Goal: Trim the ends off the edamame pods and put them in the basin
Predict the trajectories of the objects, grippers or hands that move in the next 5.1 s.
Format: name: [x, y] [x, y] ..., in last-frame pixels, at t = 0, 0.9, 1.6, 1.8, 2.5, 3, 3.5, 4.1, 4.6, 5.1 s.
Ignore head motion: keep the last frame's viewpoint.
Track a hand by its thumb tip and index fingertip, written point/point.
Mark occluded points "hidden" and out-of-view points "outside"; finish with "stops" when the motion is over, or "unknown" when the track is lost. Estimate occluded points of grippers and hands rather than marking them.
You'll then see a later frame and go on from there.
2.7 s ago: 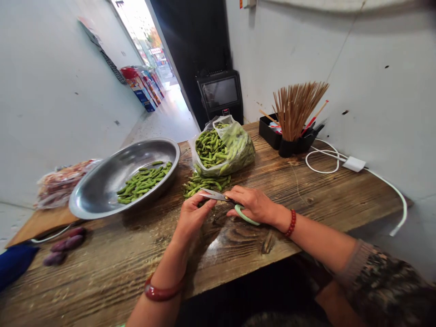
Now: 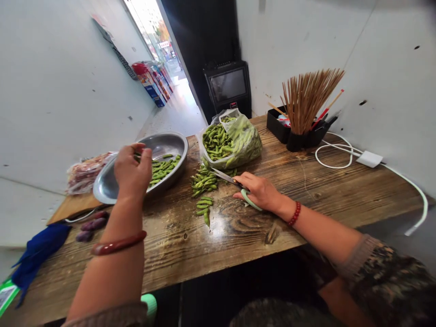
left hand: [155, 154]/[149, 148] [223, 194]/[219, 194] [218, 188]/[220, 188] [216, 188]/[218, 189] [221, 191]/[222, 189] [222, 191]/[222, 192] [217, 188]/[213, 186] [217, 189]/[213, 187] [225, 192]/[224, 190] [223, 192]/[224, 191]
right hand: [235, 196]/[232, 182] [235, 196]/[232, 181] [234, 199]/[231, 180] [234, 201]/[230, 183] [234, 208]/[228, 188] [236, 205]/[230, 191] [236, 198]/[234, 185] [233, 208]/[228, 187] [234, 207]/[229, 187] [234, 204]/[229, 188]

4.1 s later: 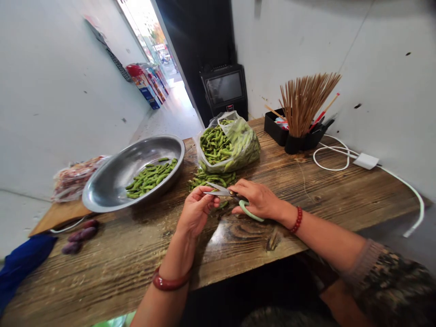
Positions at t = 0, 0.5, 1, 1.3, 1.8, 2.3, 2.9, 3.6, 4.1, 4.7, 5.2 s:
handful of green edamame pods: [210, 198] [213, 200] [215, 199] [209, 197] [217, 200] [209, 198] [209, 199] [211, 198] [210, 191] [214, 196] [206, 189]
left hand: [217, 194]/[212, 192] [224, 197]/[224, 194] [223, 197]/[223, 196] [216, 197]/[215, 195] [223, 201]/[223, 201] [219, 194]/[219, 191] [221, 196]/[222, 194] [221, 196]/[221, 194] [212, 191]/[208, 189] [219, 195]/[216, 193] [204, 189]/[202, 187]
right hand: [233, 213]/[228, 191] [234, 212]/[228, 192] [234, 209]/[229, 192] [235, 203]/[232, 187] [235, 205]/[230, 189] [234, 209]/[228, 191] [234, 211]/[228, 193] [233, 209]/[229, 194] stops

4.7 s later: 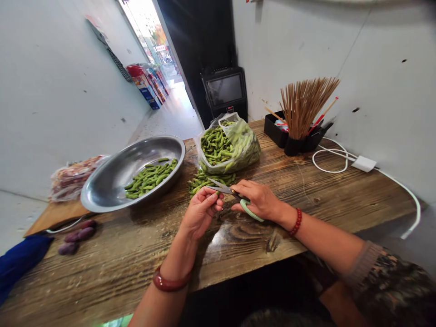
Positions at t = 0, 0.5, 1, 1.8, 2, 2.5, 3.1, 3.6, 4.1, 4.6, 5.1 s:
handful of green edamame pods: [214, 196] [207, 190] [199, 201] [205, 199] [211, 193] [208, 196] [208, 199] [208, 199] [208, 192] [208, 197] [209, 198]
left hand: [219, 195]/[216, 194] [204, 189]/[202, 188] [205, 198]/[205, 198] [215, 200]/[215, 196] [215, 196]/[213, 194] [219, 196]/[217, 193] [221, 199]/[221, 195] [219, 199]/[218, 196] [212, 192]/[208, 191] [217, 196]/[217, 192] [221, 197]/[221, 195]

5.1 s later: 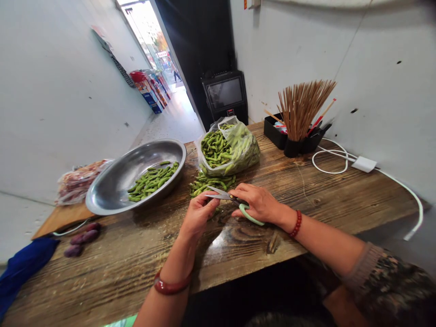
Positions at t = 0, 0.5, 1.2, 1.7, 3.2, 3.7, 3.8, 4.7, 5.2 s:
left hand: [221, 199]/[221, 197] [216, 198]/[216, 195] [215, 209]/[216, 207] [216, 205]/[213, 204] [221, 200]/[221, 199] [212, 195]/[209, 195] [208, 193]/[205, 194] [215, 195]/[210, 196] [214, 195]/[209, 198]
right hand: [234, 216]/[228, 195] [234, 212]/[230, 195] [235, 206]/[233, 191] [236, 207]/[231, 191] [234, 214]/[229, 197] [234, 209]/[230, 192] stops

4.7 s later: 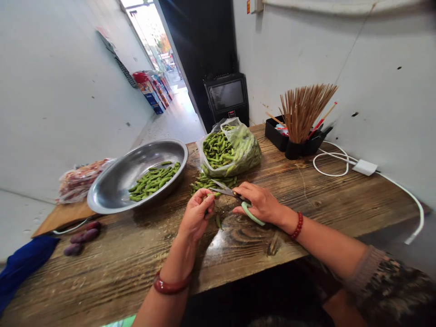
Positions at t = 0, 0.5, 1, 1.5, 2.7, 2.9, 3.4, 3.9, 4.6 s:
handful of green edamame pods: [213, 196] [213, 196] [191, 202] [210, 214] [209, 203] [209, 203] [207, 201] [206, 209] [212, 211]
single green edamame pod: [218, 221] [218, 221] [218, 221] [220, 222] [214, 199] [215, 199] [213, 198] [212, 194] [216, 198]
left hand: [216, 196]/[212, 197] [215, 195]/[211, 198] [195, 190]/[195, 191] [222, 217]/[216, 219] [223, 203]/[221, 202] [224, 204]/[222, 202] [221, 202]/[219, 201] [213, 195]/[209, 196] [220, 198]/[216, 200]

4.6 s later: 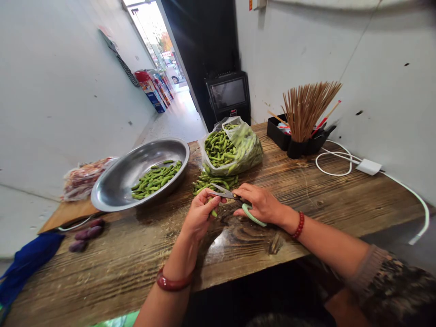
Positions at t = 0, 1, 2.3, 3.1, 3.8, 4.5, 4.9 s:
green-handled scissors: [238, 199] [240, 191] [240, 194] [239, 199] [239, 199] [239, 203] [241, 191]
handful of green edamame pods: hidden hidden [216, 192] [217, 199] [213, 199] [212, 202] [216, 196]
left hand: [222, 197]/[218, 198] [152, 156]/[148, 151] [221, 194]/[220, 191] [229, 199]/[230, 198] [226, 200]/[227, 198] [222, 204]/[224, 202] [220, 198]/[219, 196]
right hand: [235, 214]/[232, 196] [237, 203]/[235, 188] [236, 208]/[232, 190] [236, 216]/[231, 193] [237, 212]/[232, 196] [238, 215]/[233, 201] [238, 204]/[235, 188]

